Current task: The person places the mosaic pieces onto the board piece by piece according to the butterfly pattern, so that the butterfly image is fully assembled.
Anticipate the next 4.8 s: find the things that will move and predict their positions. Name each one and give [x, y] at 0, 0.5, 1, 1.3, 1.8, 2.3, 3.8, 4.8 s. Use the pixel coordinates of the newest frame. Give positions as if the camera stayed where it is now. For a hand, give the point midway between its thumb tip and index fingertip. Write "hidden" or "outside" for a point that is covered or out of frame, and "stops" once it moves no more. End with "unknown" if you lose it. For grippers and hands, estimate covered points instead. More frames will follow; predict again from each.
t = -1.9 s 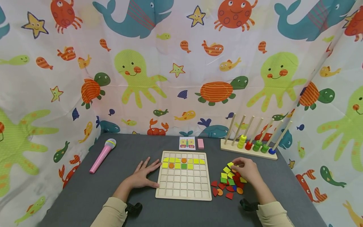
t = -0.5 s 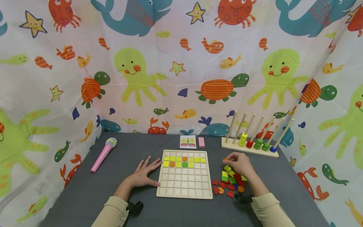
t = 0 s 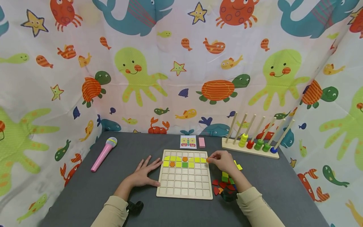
orange round tile: [208, 160] [198, 163] stops
yellow square tile: [227, 169] [227, 169] [227, 169] [227, 169] [227, 169] [227, 169] [209, 161] [204, 165]
right hand: [210, 159] [199, 161] [198, 163] [199, 162] [213, 160] [224, 163] [210, 158] [205, 163]

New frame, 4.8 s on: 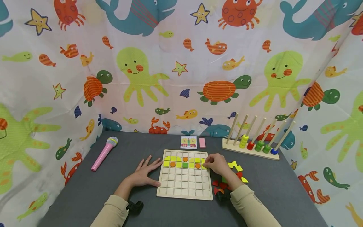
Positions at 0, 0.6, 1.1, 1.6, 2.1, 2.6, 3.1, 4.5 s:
yellow quarter-circle tile: hidden hidden [234, 163] [234, 163] [233, 159] [225, 154] [204, 158] [166, 169]
right hand: [205, 163] [217, 163] [235, 163] [235, 161] [236, 159] [225, 150] [205, 158] [167, 167]

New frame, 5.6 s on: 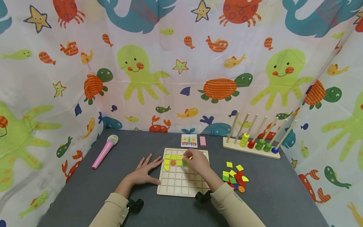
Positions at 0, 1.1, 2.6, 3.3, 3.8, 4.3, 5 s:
yellow square tile: [229, 165] [229, 165] [215, 156] [193, 157] [176, 164] [173, 166] [172, 168]
right hand: [185, 157] [224, 158] [216, 155] [194, 157] [179, 163] [174, 165] [174, 166]

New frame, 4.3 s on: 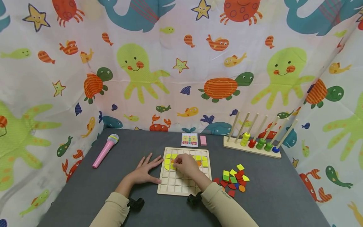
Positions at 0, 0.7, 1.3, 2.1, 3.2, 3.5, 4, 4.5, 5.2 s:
yellow square tile: [226, 173] [226, 173] [226, 173] [226, 173] [225, 173] [224, 173] [222, 164] [205, 160] [183, 163]
right hand: [175, 164] [174, 165] [188, 158] [223, 165] [226, 171] [226, 172] [223, 163] [207, 159] [186, 161]

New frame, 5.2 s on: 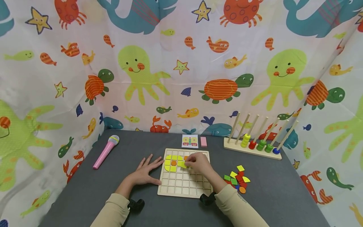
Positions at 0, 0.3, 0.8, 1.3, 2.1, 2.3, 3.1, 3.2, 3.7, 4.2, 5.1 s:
green square tile: [227, 178] [227, 178] [227, 178] [227, 178] hidden hidden [227, 176] [226, 175] [216, 166] [200, 168] [186, 169]
right hand: [186, 163] [183, 164] [181, 167] [187, 164] [213, 170] [219, 171] [225, 175] [225, 174] [215, 165] [200, 165] [186, 167]

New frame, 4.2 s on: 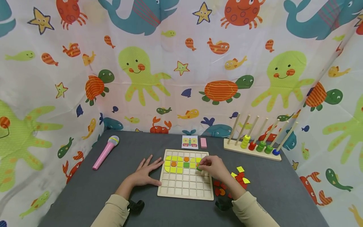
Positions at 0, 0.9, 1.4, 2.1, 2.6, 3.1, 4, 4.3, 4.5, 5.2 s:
green square tile: [200, 168] [186, 170] stops
yellow square tile: [234, 175] [234, 175] [234, 175] [234, 175] [234, 175] [234, 175] [231, 175] [223, 171] [216, 166] [194, 168]
right hand: [200, 165] [186, 168] [187, 168] [206, 167] [223, 170] [233, 171] [230, 172] [224, 167] [217, 163] [194, 166]

